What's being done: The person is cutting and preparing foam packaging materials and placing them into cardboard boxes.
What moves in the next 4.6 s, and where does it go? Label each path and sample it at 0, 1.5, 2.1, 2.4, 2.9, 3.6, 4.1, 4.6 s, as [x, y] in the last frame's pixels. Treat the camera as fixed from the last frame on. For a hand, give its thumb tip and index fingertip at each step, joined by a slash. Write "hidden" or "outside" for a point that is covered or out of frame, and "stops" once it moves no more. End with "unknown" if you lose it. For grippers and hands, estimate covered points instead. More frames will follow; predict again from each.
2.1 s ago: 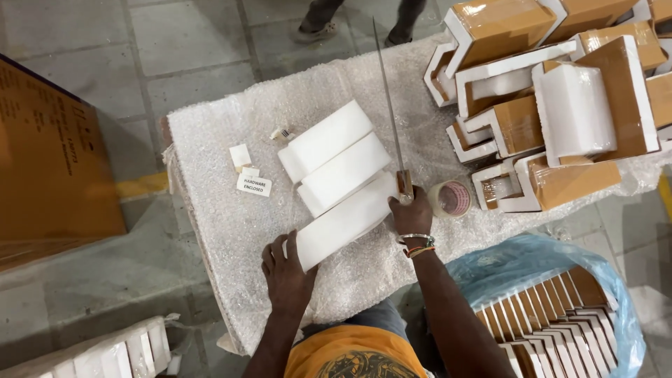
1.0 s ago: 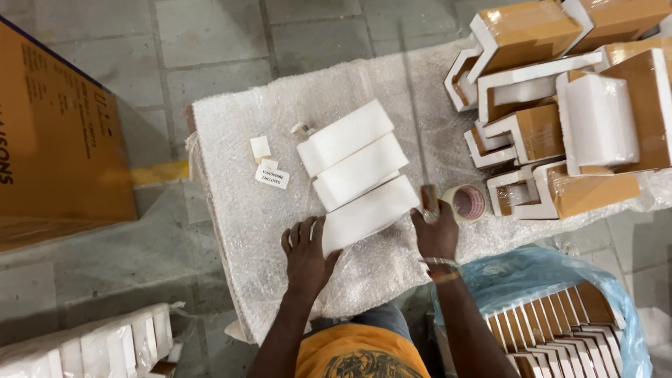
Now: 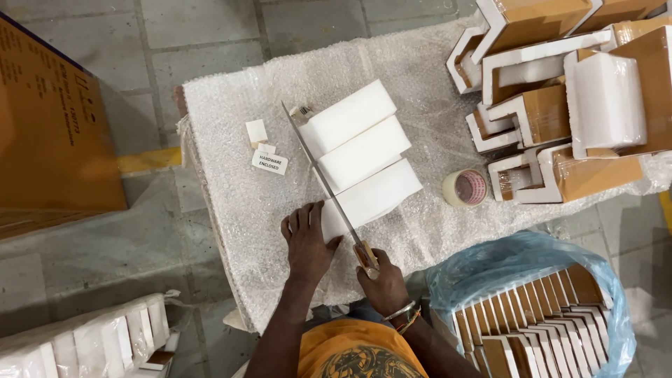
hand saw with wooden handle: [336, 202] [333, 205] [334, 202] [331, 198] [329, 205] [328, 204] [332, 206] [346, 238]
white foam strip, shorter end piece: [328, 220] [307, 229] [306, 229] [304, 228] [303, 231] stops
left hand: [340, 240]/[320, 202] [317, 237]/[297, 214] [332, 245]/[320, 204] [335, 244]/[318, 203] [330, 245]/[318, 202] [328, 245]/[318, 205] stops
right hand: [359, 270]/[372, 249] [352, 271]/[364, 252] [353, 269]/[364, 250] [350, 269]/[362, 248] [353, 274]/[364, 253] [352, 273]/[363, 252] [354, 277]/[363, 260] [374, 307]/[381, 288]

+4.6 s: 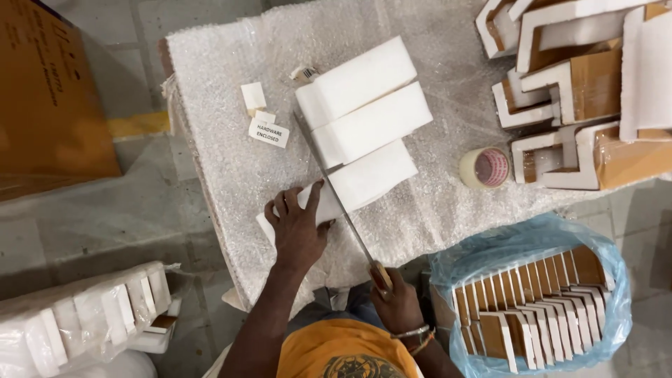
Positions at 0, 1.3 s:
hand saw with wooden handle: [348, 218] [455, 297]
white foam strip, shorter end piece: [298, 215] [327, 206]
left hand: [322, 227]/[316, 184] [342, 228]/[311, 179]
right hand: [374, 292]/[382, 272] [439, 314]/[452, 293]

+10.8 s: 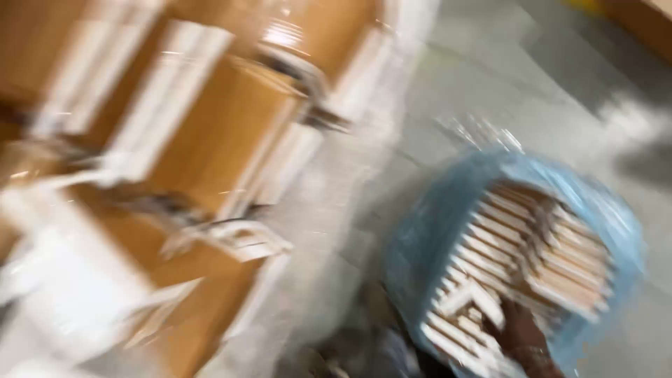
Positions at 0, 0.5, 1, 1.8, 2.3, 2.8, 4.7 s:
cardboard and foam corner protector: [475, 305] outside outside outside outside outside hidden
roll of clear packing tape: hidden [259, 272] [259, 272] [259, 272] [231, 295] [260, 311] [252, 370]
right hand: [485, 312]/[496, 298] outside/[267, 324] outside outside outside outside outside

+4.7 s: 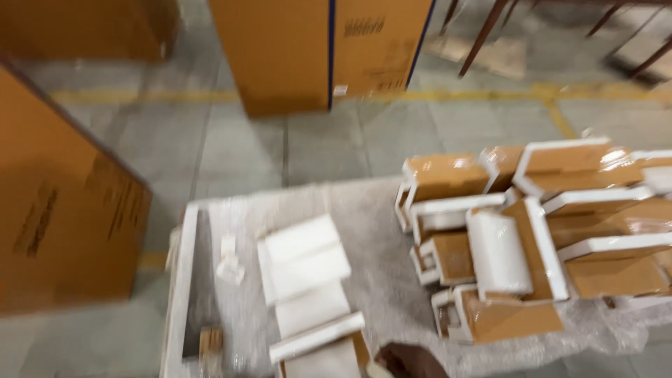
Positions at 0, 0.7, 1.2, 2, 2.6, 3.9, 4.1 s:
roll of clear packing tape: [380, 369] outside [361, 376] [344, 335] [332, 332] [375, 342] [367, 325]
right hand: [381, 361]/[380, 361] outside/[316, 371] outside/[362, 370] outside/[348, 344] [344, 369]/[346, 342] [389, 371]/[387, 347] [373, 343]/[380, 333]

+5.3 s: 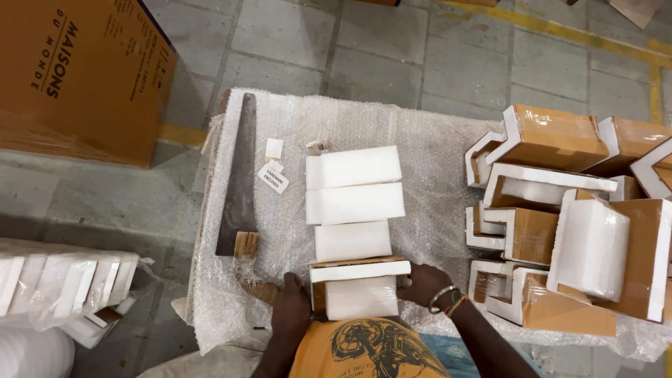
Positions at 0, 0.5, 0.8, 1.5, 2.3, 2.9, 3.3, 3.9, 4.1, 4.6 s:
white foam strip, shorter end piece: [361, 298] [365, 296] [365, 305] [366, 315] [341, 306] [340, 282] [302, 252] [262, 223] hidden hidden
cardboard and foam corner protector: [359, 277] [361, 273] [366, 278] [365, 279] [343, 278] [355, 272] [334, 274] [301, 227] [295, 229] [353, 262]
roll of clear packing tape: [412, 286] [420, 291] [429, 304] [436, 296] [420, 308] [407, 295] [351, 229] [347, 312] [349, 334] [372, 329]
left hand: [302, 283]/[298, 284] [303, 284]/[301, 279] [307, 280]/[310, 273] [348, 301]/[332, 275] [317, 293]/[324, 284] [326, 284]/[321, 266] [335, 276]/[303, 243] [276, 225]/[280, 223] [267, 225]/[285, 220] [310, 255]/[341, 250]
right hand: [397, 293]/[405, 274] [405, 289]/[406, 276] [417, 303]/[418, 272] [420, 320]/[419, 264] [408, 294]/[434, 313] [405, 253]/[401, 277] [360, 198]/[358, 209] [339, 298]/[330, 300] [342, 314]/[335, 315] [365, 322]/[359, 315]

